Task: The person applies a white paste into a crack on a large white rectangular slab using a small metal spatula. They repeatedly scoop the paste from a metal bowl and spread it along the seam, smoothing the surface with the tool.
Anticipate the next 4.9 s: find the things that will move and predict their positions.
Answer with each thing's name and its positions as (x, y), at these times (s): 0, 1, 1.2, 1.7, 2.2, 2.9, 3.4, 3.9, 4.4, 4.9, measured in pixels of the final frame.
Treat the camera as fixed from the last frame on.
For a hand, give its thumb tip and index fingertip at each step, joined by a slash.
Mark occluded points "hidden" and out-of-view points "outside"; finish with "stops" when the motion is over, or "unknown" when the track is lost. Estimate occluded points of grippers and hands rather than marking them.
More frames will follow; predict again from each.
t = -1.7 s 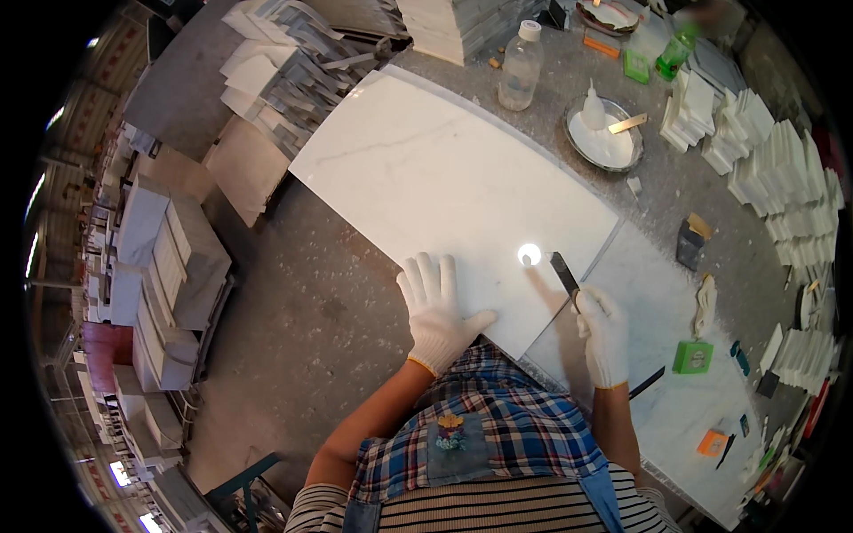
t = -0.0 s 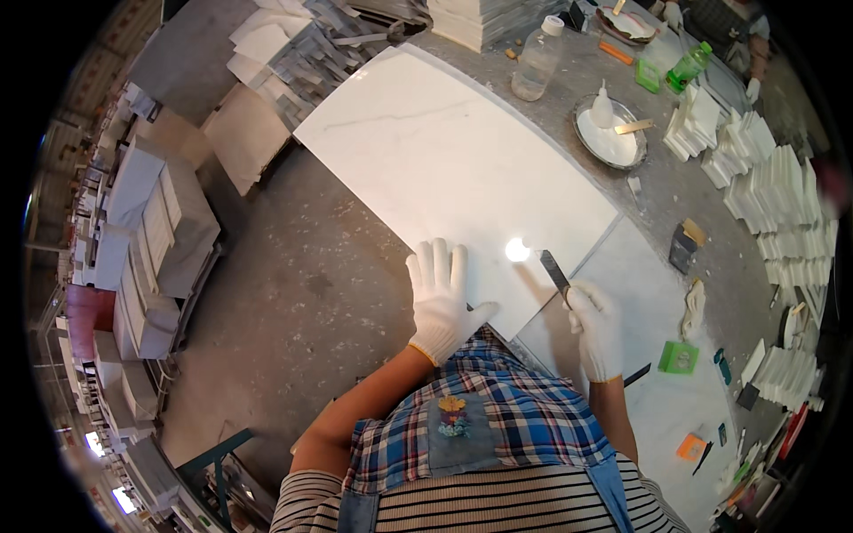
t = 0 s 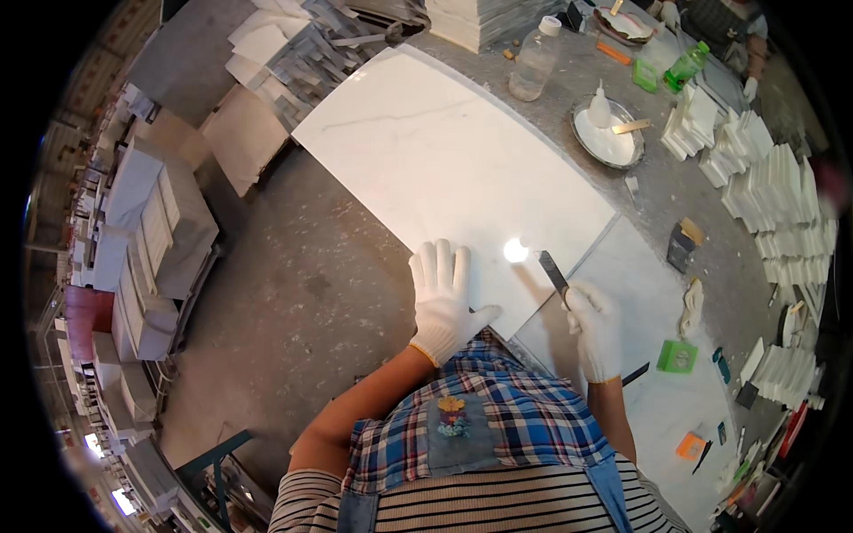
flat metal scraper blade: (554, 274) (565, 294) (559, 300) (544, 322) (531, 331) (533, 326) (514, 327) (538, 309) (570, 298) (531, 286)
left hand: (489, 309)/(464, 250) (508, 334)/(501, 274) (505, 324)/(491, 264) (501, 315)/(488, 266) (474, 309)/(448, 266) (475, 309)/(442, 269) (476, 310)/(439, 266) (474, 309)/(440, 269) (422, 292)/(413, 287) (451, 278)/(436, 283)
right hand: (571, 290)/(562, 287) (579, 309)/(571, 304) (574, 316)/(567, 311) (560, 337)/(552, 333) (545, 344)/(541, 339) (547, 341)/(546, 331) (529, 350)/(520, 331) (548, 331)/(547, 310) (581, 316)/(572, 309) (549, 300)/(535, 300)

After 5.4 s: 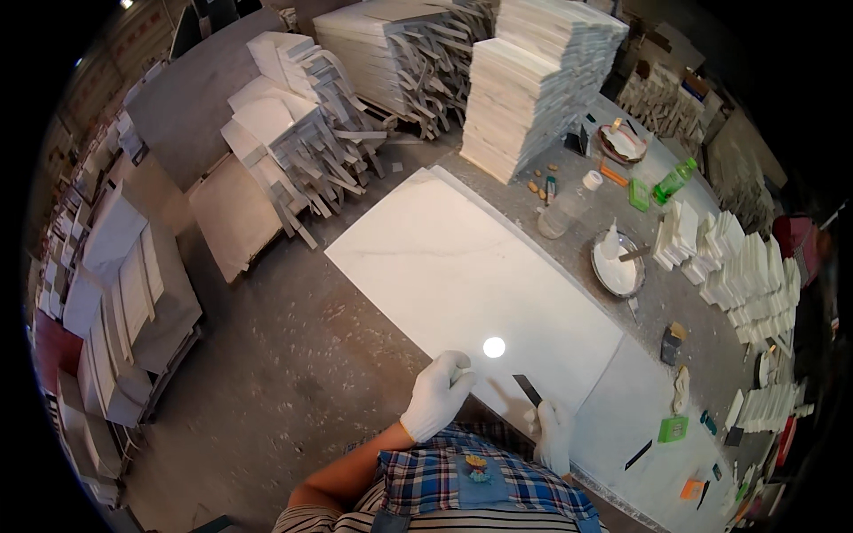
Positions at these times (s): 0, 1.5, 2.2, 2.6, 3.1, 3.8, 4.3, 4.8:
flat metal scraper blade: (529, 392) (514, 373) (434, 296) (442, 312) (447, 314) (447, 313) (448, 309) (446, 335)
small white squeeze bottle: (610, 244) (610, 244) (610, 244) (611, 243) (601, 243) (618, 361) (582, 406) (586, 381)
left hand: (471, 377)/(464, 367) (450, 335)/(463, 341) (441, 290)/(452, 302) (446, 316)/(439, 318) (456, 319)/(444, 318) (455, 317)/(447, 316) (455, 313)/(446, 314) (450, 340)/(444, 344)
right hand: (545, 400)/(531, 410) (525, 388)/(517, 386) (542, 318)/(542, 312) (611, 245)/(618, 243) (598, 245)/(607, 248) (612, 360)/(614, 358) (581, 408)/(583, 404) (585, 386)/(588, 378)

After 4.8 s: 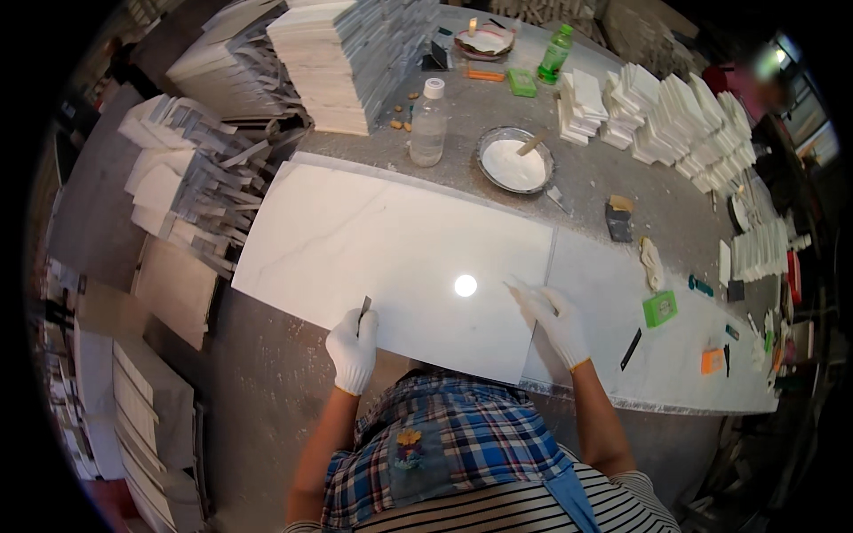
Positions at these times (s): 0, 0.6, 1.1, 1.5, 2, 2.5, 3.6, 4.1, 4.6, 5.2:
flat metal scraper blade: (365, 309) (389, 400) (397, 412) (398, 407) stops
small white squeeze bottle: (532, 297) (535, 292) (532, 288) (530, 287) (531, 286) (535, 302) (536, 303) (540, 319) (538, 320) (543, 363)
left hand: (369, 313)/(369, 319) (395, 400)/(409, 410) (400, 412)/(413, 420) stops
right hand: (533, 303)/(536, 292) (537, 296)/(531, 289) (531, 291)/(531, 282) (530, 290)/(530, 282) (530, 291)/(528, 285) (542, 304)/(535, 297) (538, 306)/(534, 299) (545, 322)/(539, 312) (544, 323)/(535, 313) (546, 365)/(539, 351)

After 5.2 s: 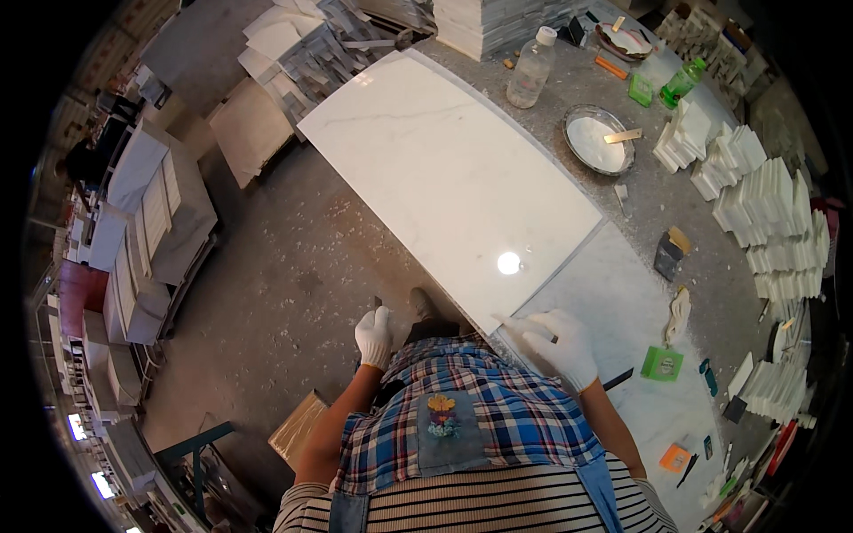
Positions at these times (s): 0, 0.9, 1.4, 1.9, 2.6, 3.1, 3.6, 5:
flat metal scraper blade: (377, 304) (375, 304) (378, 302) (379, 302) (394, 290) (424, 275) (462, 281) (541, 231)
small white squeeze bottle: (525, 328) (525, 327) (544, 264) (538, 257) (579, 181) (573, 186) stops
left hand: (381, 307)/(385, 323) (381, 306)/(386, 326) (382, 307)/(386, 325) (383, 307)/(387, 325) (398, 286)/(408, 282) (428, 271)/(446, 272) (465, 277)/(482, 273) (418, 235)/(386, 236)
right hand: (528, 336)/(529, 321) (528, 336)/(528, 320) (545, 274)/(547, 265) (538, 265)/(543, 255) (577, 193)/(582, 183) (562, 230)/(567, 217) (474, 304)/(471, 299) (551, 246)/(547, 223)

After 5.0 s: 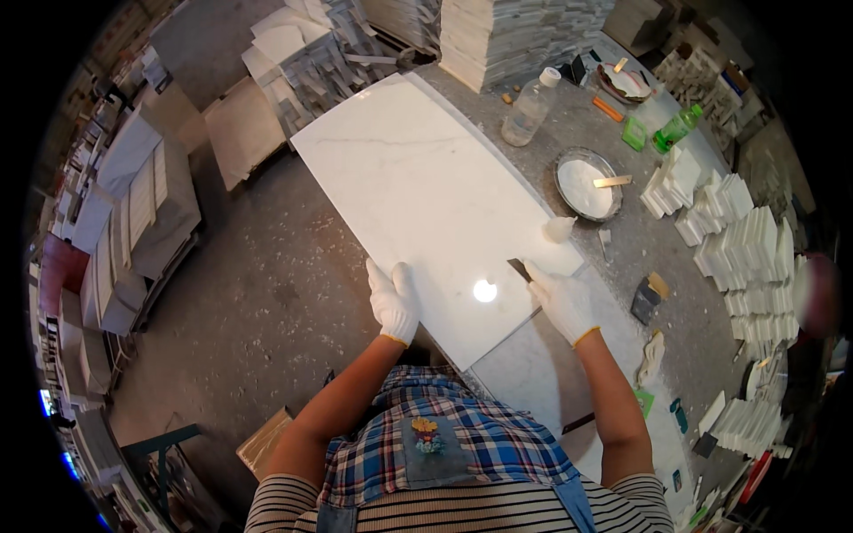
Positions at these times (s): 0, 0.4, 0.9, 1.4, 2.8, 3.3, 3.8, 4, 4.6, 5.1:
flat metal scraper blade: (522, 272) (523, 277) (526, 276) (512, 269) (515, 288) (518, 291) (513, 289) (516, 295) (513, 289) (478, 348)
right hand: (532, 286)/(529, 264) (532, 291)/(530, 268) (530, 293)/(533, 268) (529, 278)/(520, 260) (526, 304)/(522, 281) (531, 305)/(524, 283) (530, 298)/(520, 282) (535, 303)/(526, 292) (528, 303)/(522, 282) (492, 360)/(487, 335)

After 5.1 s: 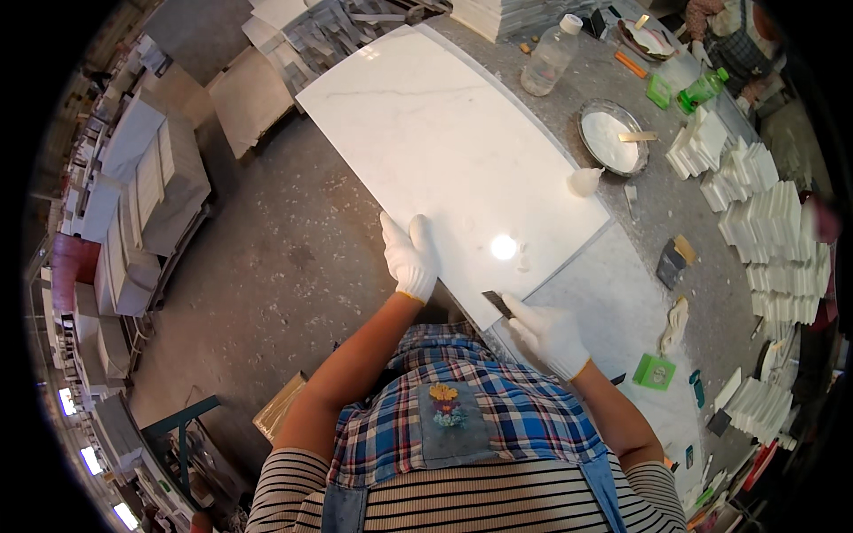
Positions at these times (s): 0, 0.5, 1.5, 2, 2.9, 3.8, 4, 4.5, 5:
flat metal scraper blade: (500, 305) (488, 306) (480, 309) (485, 312) (489, 310) (539, 258) (535, 257) (530, 270) (528, 251)
right hand: (514, 319)/(509, 292) (505, 323)/(496, 297) (503, 317)/(486, 299) (509, 315)/(489, 302) (508, 322)/(494, 300) (541, 278)/(545, 250) (533, 276)/(541, 246) (525, 288)/(534, 254) (535, 270)/(532, 244)

